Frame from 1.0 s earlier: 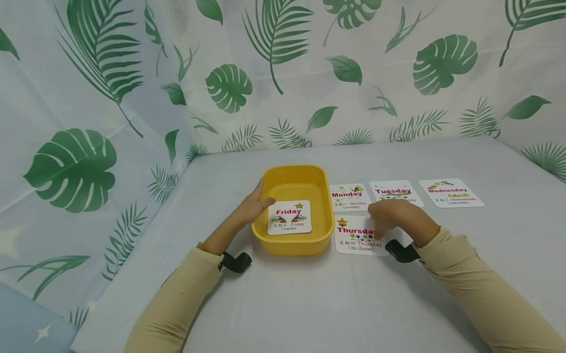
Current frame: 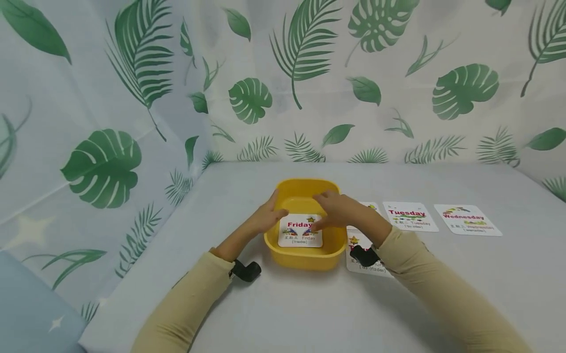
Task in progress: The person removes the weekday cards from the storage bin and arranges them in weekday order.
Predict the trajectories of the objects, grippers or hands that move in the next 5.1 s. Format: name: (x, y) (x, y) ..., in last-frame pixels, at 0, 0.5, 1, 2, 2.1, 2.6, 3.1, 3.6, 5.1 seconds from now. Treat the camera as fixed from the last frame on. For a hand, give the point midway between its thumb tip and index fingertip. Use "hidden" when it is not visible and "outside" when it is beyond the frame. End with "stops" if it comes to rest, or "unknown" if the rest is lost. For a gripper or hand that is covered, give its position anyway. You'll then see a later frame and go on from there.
white Friday card: (301, 230) (299, 230) (299, 229) (302, 210) (302, 211) (311, 195) (335, 195) (384, 201) (426, 252)
right hand: (322, 213) (313, 226) (313, 226) (319, 203) (318, 202) (334, 186) (362, 188) (409, 192) (450, 251)

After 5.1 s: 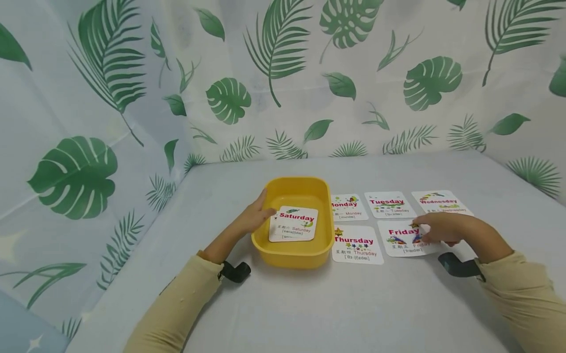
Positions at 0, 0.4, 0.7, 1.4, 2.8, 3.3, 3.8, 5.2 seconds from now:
right hand: (426, 235) (426, 236) (426, 236) (426, 236) (427, 238) (428, 237) (425, 226) (307, 208)

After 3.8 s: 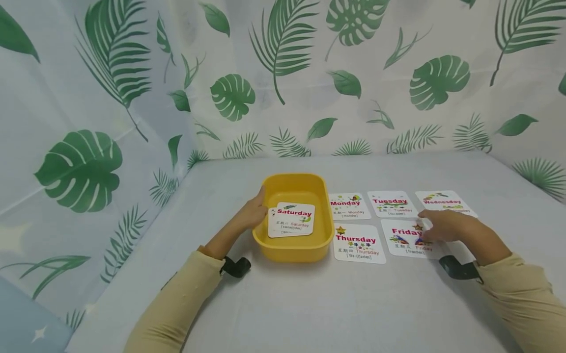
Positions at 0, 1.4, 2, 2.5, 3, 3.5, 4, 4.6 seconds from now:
white Saturday card: (293, 218) (293, 218) (287, 220) (286, 215) (284, 204) (285, 202) (290, 191) (305, 183)
right hand: (428, 227) (310, 206) (304, 211) (302, 209) (302, 196) (302, 193) (311, 181) (332, 176)

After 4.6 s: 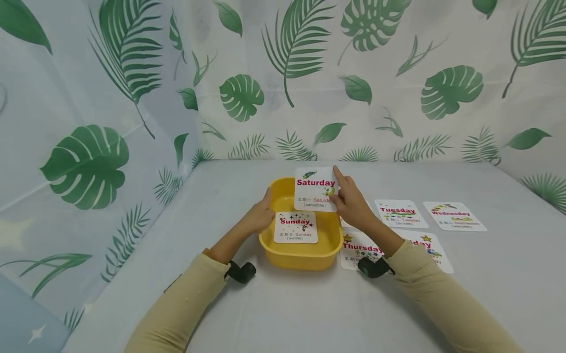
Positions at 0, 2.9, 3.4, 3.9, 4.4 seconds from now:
white Saturday card: (316, 188) (482, 250) stops
right hand: (342, 181) (498, 245) (499, 245) unknown

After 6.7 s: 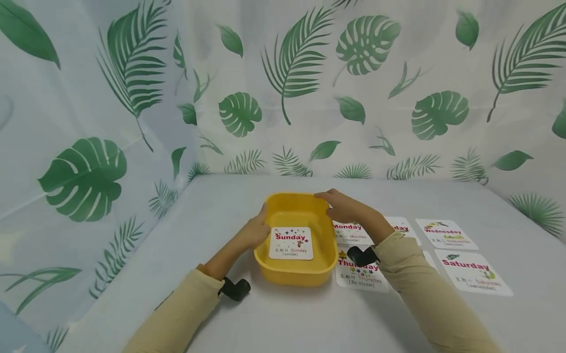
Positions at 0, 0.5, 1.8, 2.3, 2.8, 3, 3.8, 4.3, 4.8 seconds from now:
white Sunday card: (291, 243) (292, 244) (292, 246) (292, 239) (308, 208) (325, 205) (399, 281) (435, 321) (442, 328)
right hand: (329, 205) (307, 237) (307, 234) (306, 226) (330, 197) (349, 192) (422, 260) (451, 298) (458, 314)

